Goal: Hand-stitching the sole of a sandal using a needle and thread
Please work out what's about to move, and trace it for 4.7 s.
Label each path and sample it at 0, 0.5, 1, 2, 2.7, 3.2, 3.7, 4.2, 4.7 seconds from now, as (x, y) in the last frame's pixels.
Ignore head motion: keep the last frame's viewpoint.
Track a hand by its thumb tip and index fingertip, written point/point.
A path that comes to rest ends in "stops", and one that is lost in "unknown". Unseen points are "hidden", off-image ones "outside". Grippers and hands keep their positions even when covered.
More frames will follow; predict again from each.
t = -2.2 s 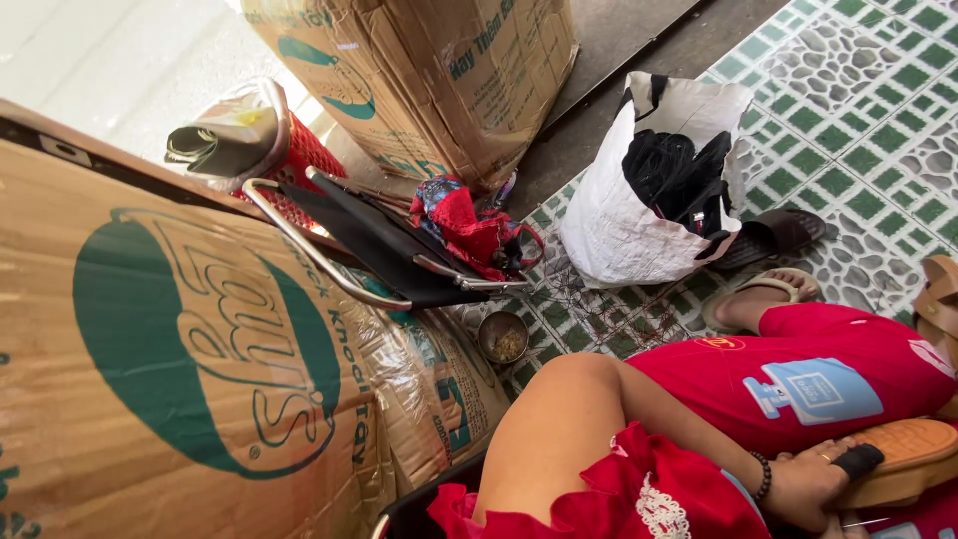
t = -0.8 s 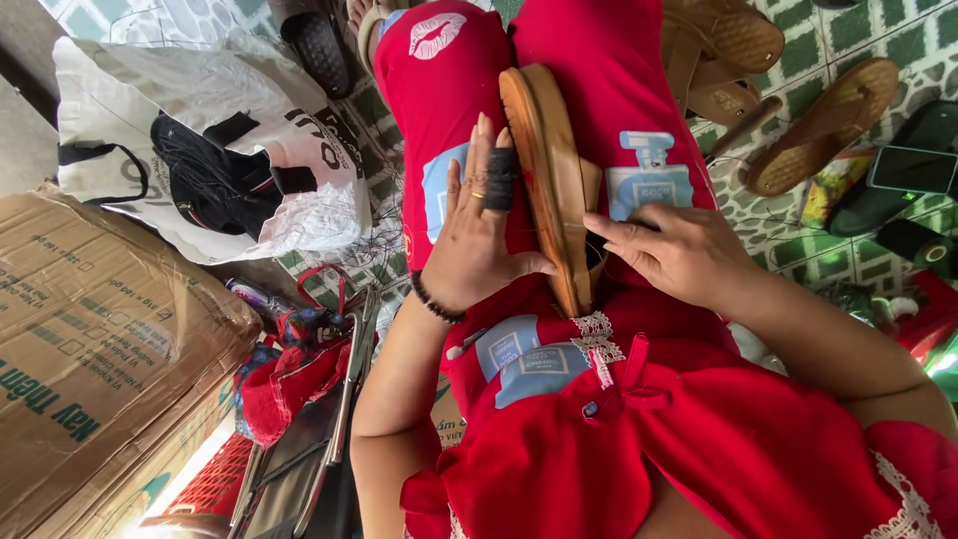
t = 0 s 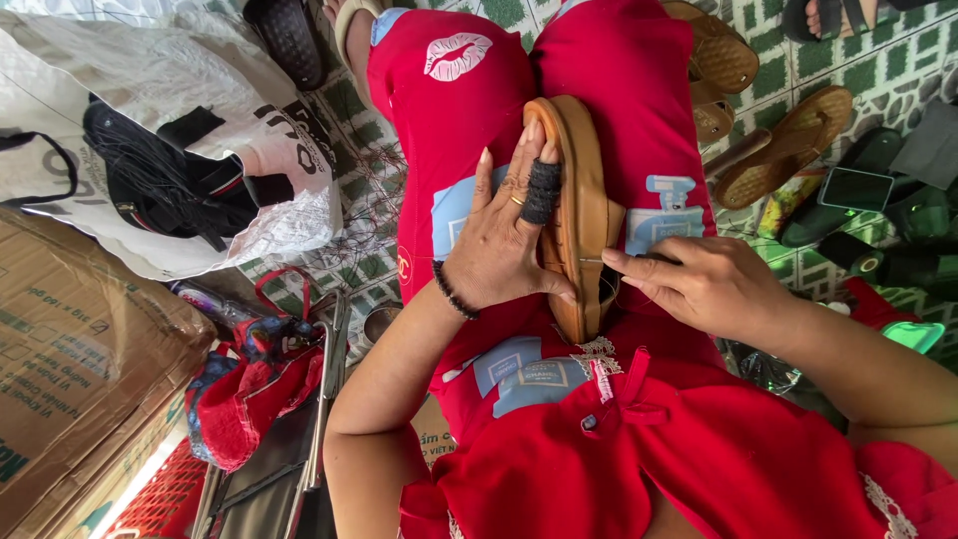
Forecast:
dark-handled stitching awl: (629, 264) (625, 262) (610, 264) (632, 267) (634, 264) (619, 311) (644, 324) (671, 338) (726, 261)
thin tan thread: hidden hidden hidden (554, 273) (527, 247) (512, 272) (594, 238) (580, 178) (496, 196)
left hand: (572, 307)/(553, 150) (573, 305)/(549, 153) (572, 308)/(534, 166) (566, 296)/(554, 276) (622, 335)/(595, 344) (609, 401)/(604, 386) (551, 302)/(537, 275) (567, 108)/(573, 75) (358, 58)/(366, 51)
right hand: (641, 282)/(611, 258) (630, 280)/(596, 257) (604, 287)/(580, 257) (644, 273)/(604, 265) (600, 275)/(598, 251) (590, 308)/(574, 294) outside/(929, 228) (661, 364)/(658, 363) (756, 239)/(759, 221)

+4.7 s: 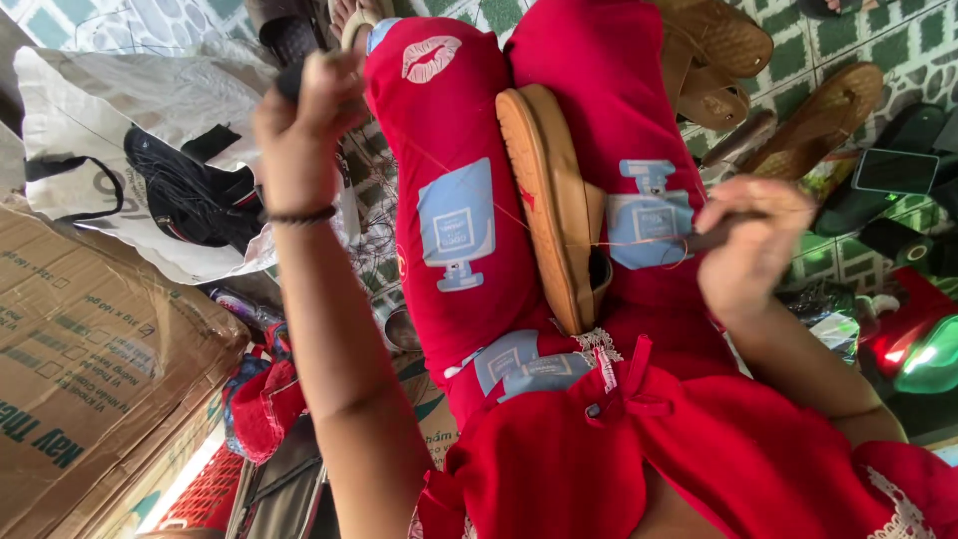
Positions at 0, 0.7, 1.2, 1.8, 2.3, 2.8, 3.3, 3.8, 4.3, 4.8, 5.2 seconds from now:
tan sandal with orange sole: (554, 207) (556, 215) (554, 211) (547, 206) (548, 217) (542, 214) (542, 214) (559, 231) (545, 209) stops
dark-handled stitching awl: (707, 238) (608, 257) (586, 242) (588, 233) (597, 241) (669, 273) (634, 271) outside (630, 239) stops
thin tan thread: (467, 187) (594, 257) (619, 292) (609, 309) (525, 256) (587, 245) (655, 219) (701, 202) (583, 243) (462, 75) (485, 231)
left hand: (329, 69)/(341, 61) (562, 289)/(521, 127) (553, 288)/(533, 132) (523, 330)/(521, 328) (533, 279)/(518, 266) (476, 220)/(462, 198) (582, 299)/(579, 296) (549, 264)/(529, 213) (522, 209)/(530, 186) outside (358, 199)/(292, 150)
right hand: (735, 213)/(737, 194) (612, 260)/(586, 237) (590, 253)/(590, 239) (592, 240)/(563, 225) (592, 254)/(556, 228) (644, 285)/(646, 209) (609, 239)/(588, 251) outside (632, 251)/(635, 228) (622, 239)/(612, 240) (616, 252)/(609, 225)

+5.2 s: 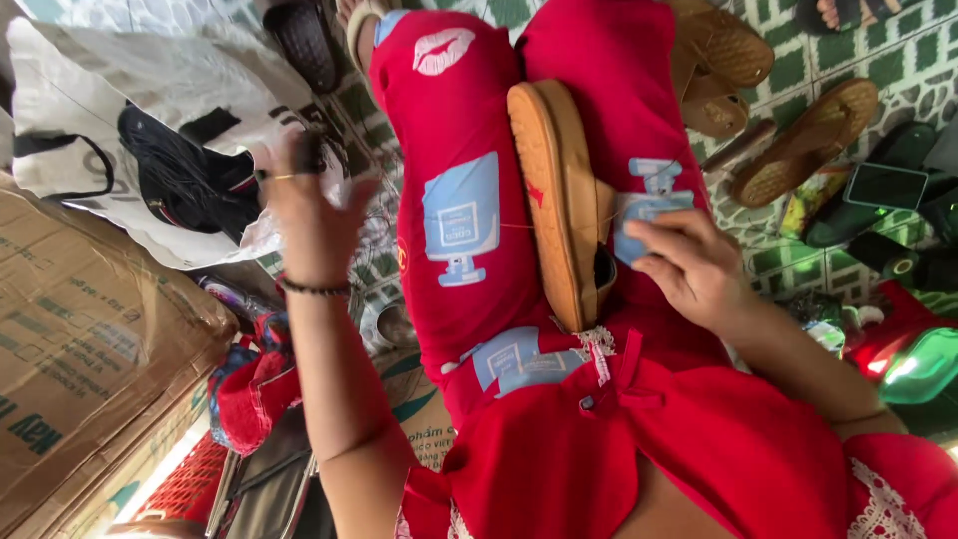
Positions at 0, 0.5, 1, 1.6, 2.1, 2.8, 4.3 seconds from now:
tan sandal with orange sole: (561, 204) (577, 217) (586, 222) (560, 211) (567, 215) (557, 230) (557, 230)
dark-handled stitching awl: (656, 240) (604, 234) (587, 232) (591, 220) (677, 219) (639, 244) (649, 289)
thin tan thread: (512, 226) hidden hidden (534, 227) (599, 226) (577, 238) (520, 93)
left hand: (385, 189)/(325, 136) (561, 276)/(536, 115) (577, 273)/(548, 117) (552, 256)/(526, 258) (557, 252)/(533, 239) (576, 280)/(564, 295) outside
right hand: (641, 252)/(635, 224) (627, 251)/(600, 226) (593, 244)/(595, 233) (594, 238)/(572, 220) (702, 227)/(649, 206) (609, 238)/(607, 228) (613, 296)/(611, 306)

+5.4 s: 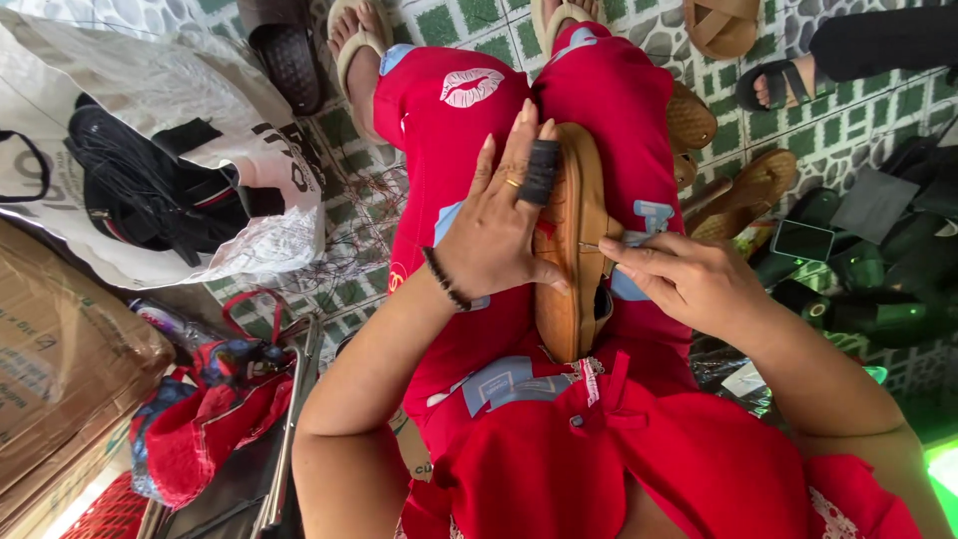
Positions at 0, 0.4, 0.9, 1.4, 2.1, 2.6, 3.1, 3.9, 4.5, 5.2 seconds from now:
tan sandal with orange sole: (575, 243) (571, 246) (565, 231) (575, 252) (580, 246) (580, 246) (589, 258) (596, 260) (576, 240) (567, 244)
dark-handled stitching awl: (617, 249) (601, 249) (592, 242) (630, 253) (668, 269) (628, 298) (652, 285) (693, 262) (637, 241) (602, 241)
thin tan thread: hidden hidden hidden (559, 256) (613, 251) (533, 235) (642, 233) (552, 140) (654, 191) (632, 192)
left hand: (564, 300)/(550, 129) (574, 289)/(561, 128) (563, 351)/(549, 339) (564, 277)/(545, 260) (593, 242)/(588, 232) (621, 355)/(612, 335) (555, 282)/(553, 281) outside (557, 275)/(524, 120) (572, 290)/(552, 123)
right hand: (628, 266)/(606, 247) (607, 261)/(598, 247) (607, 249)/(590, 229) (615, 266)/(588, 233) (634, 258)/(635, 238) (603, 295)/(581, 277) (925, 234)/(937, 224) (687, 253)/(681, 253) (635, 259)/(613, 234) (610, 257)/(598, 240)

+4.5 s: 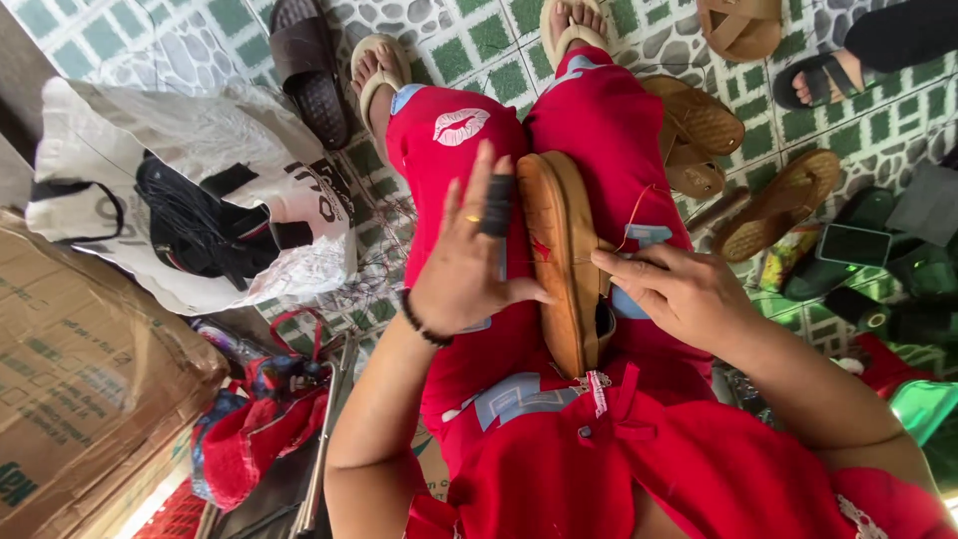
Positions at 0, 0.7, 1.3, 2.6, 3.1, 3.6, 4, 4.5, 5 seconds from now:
dark-handled stitching awl: (623, 260) (594, 261) (587, 261) (652, 261) (659, 277) (666, 292) (672, 304) (717, 249) (619, 254)
thin tan thread: (635, 213) (619, 213) (632, 194) (618, 216) (629, 236) (634, 245) (559, 209) (511, 207) hidden
left hand: (549, 297)/(502, 159) (569, 309)/(534, 157) (558, 379)/(549, 330) (565, 298)/(571, 276) (605, 369)/(584, 358) (541, 320)/(539, 321) (555, 144)/(555, 162) (367, 61)/(371, 77) (548, 297)/(502, 162)
right hand: (623, 277)/(598, 255) (603, 276)/(590, 261) (598, 267)/(575, 250) (625, 261)/(627, 249) (606, 326)/(597, 290) (891, 221)/(880, 234) (641, 327)/(644, 318) (756, 237)/(723, 218) (614, 269)/(590, 246)

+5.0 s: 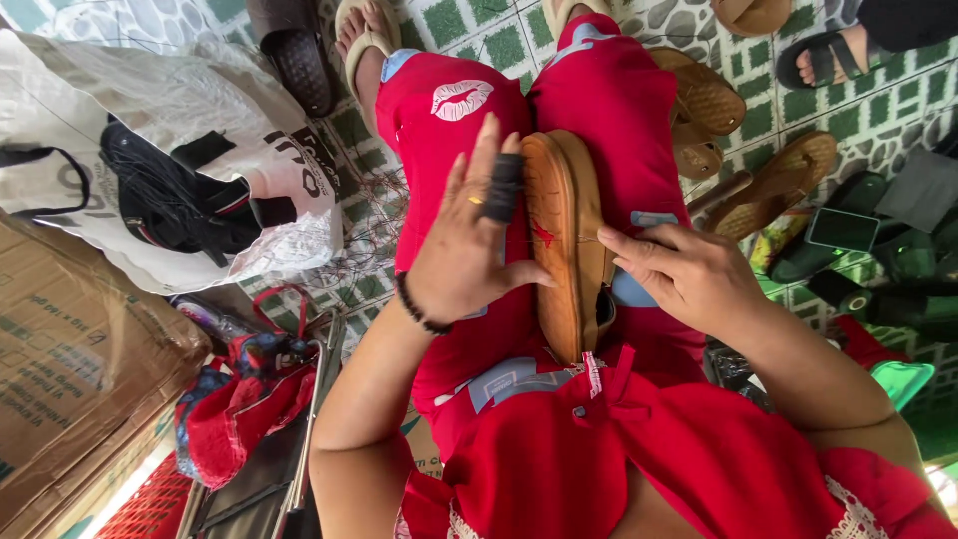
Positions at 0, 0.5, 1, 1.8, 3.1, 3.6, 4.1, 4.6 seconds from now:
dark-handled stitching awl: (632, 243) (607, 243) (588, 236) (740, 223) outside (676, 304) (716, 227) (621, 220)
thin tan thread: hidden hidden hidden (647, 228) (659, 213) (545, 118) (509, 186) hidden
left hand: (554, 286)/(513, 139) (574, 297)/(545, 142) (529, 305)/(522, 268) (547, 256)/(536, 213) (534, 284)/(527, 273) (550, 29)/(555, 6) (314, 52)/(318, 78) (563, 269)/(525, 118)
right hand: (625, 259)/(602, 234) (611, 261)/(597, 242) (601, 245)/(585, 225) (723, 225)/(705, 187) outside (659, 321)/(658, 321) (733, 216)/(731, 198) (626, 237)/(599, 215)

